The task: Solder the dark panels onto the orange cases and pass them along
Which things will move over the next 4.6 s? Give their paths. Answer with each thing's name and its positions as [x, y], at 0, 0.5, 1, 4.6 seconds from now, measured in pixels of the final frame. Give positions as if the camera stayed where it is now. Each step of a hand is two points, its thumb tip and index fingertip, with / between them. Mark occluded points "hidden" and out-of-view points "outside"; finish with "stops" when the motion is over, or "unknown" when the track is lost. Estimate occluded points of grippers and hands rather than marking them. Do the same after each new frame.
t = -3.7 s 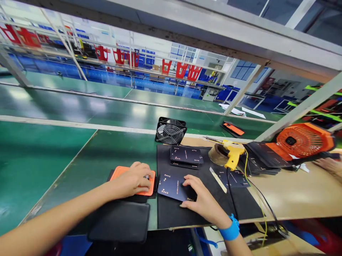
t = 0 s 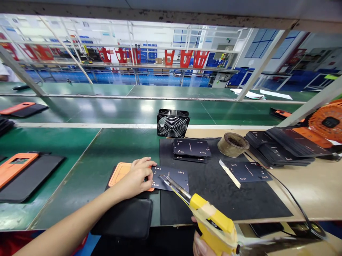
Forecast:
orange case with black flap: [127, 178] [127, 178] [127, 177] [143, 114]
orange case with black flap: [21, 173] [21, 173] [21, 173] [133, 180]
dark panel with solder pads: [170, 179] [170, 180] [170, 179] [150, 107]
yellow soldering gun: hidden hidden [223, 223] [219, 183]
left hand: [149, 181]/[148, 184] [148, 185]/[146, 187] [149, 185]/[147, 186] [131, 196]/[135, 167]

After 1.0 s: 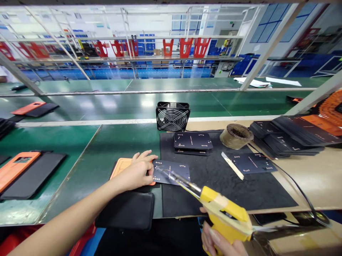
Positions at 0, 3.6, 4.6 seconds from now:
orange case with black flap: [127, 172] [141, 108] [141, 108]
orange case with black flap: [22, 171] [134, 175] [138, 174]
dark panel with solder pads: [171, 173] [148, 100] [148, 100]
yellow soldering gun: [224, 215] [222, 175] [234, 179]
left hand: [150, 179]/[148, 180] [133, 190]/[136, 162] [181, 148]/[181, 135]
right hand: [216, 224]/[206, 204] [218, 180]/[209, 173] [232, 182]/[226, 174]

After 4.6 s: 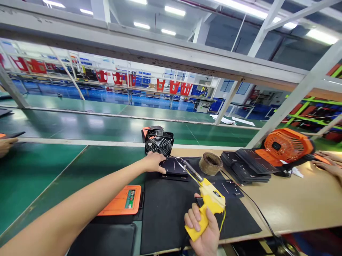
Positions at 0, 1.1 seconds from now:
orange case with black flap: [120, 201] [112, 202]
dark panel with solder pads: [173, 166] [153, 199]
yellow soldering gun: [208, 203] [199, 228]
left hand: [166, 173]/[167, 160] [140, 195]/[137, 198]
right hand: [207, 206]/[202, 198] [194, 240]/[188, 223]

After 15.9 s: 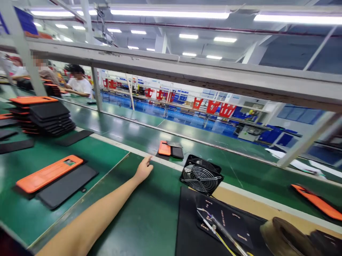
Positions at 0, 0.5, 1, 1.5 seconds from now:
orange case with black flap: [55, 178] [61, 179] [144, 222] [153, 230]
left hand: [150, 166]/[152, 157] [72, 172]/[60, 170] [140, 242]/[151, 203] [154, 225]/[151, 227]

